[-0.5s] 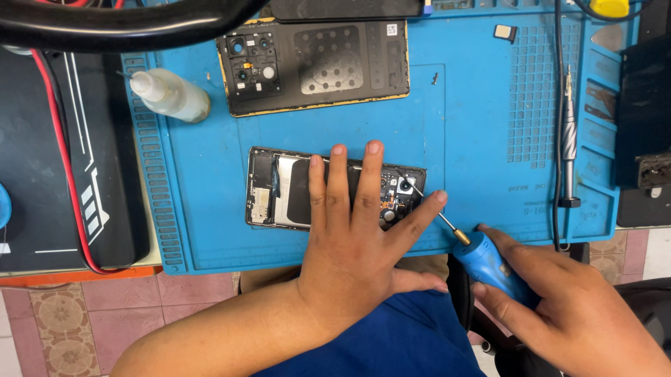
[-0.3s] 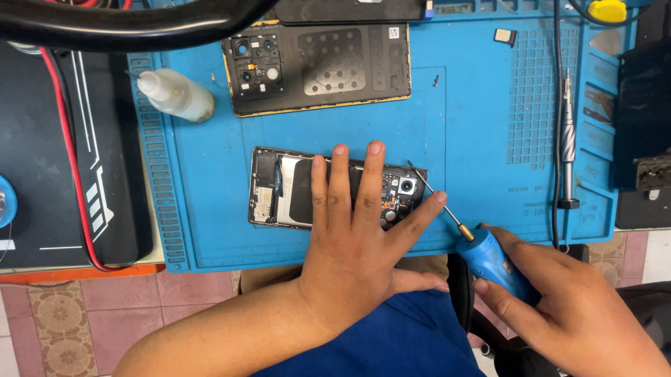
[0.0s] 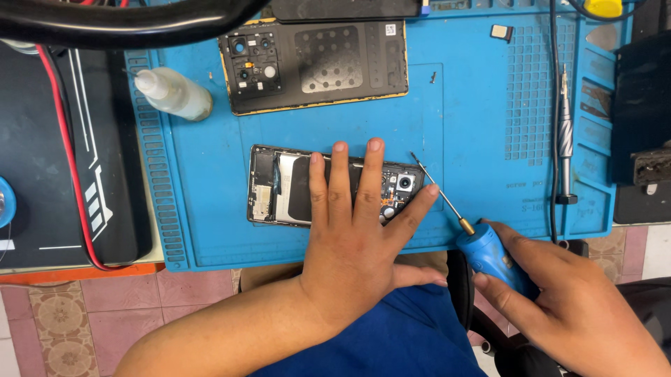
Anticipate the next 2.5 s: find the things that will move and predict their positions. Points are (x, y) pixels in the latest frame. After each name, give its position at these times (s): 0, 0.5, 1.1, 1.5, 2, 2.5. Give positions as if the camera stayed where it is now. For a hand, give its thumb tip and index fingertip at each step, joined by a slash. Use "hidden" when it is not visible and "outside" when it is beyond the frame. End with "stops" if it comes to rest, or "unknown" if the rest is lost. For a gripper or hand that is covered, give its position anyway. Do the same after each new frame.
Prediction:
blue rotary tool with metal shaft: (484, 251) (493, 296) (393, 348) (403, 332) (406, 335) (475, 294)
left hand: (440, 284)/(437, 185) (411, 299)/(406, 260) (372, 366)/(368, 351) (358, 363)/(348, 358) (338, 372)/(330, 370) (241, 257)/(224, 262)
right hand: (484, 286)/(498, 229) (493, 335)/(482, 280) (408, 355)/(410, 346) (419, 326)/(417, 313) (433, 328)/(429, 314) (483, 291)/(473, 283)

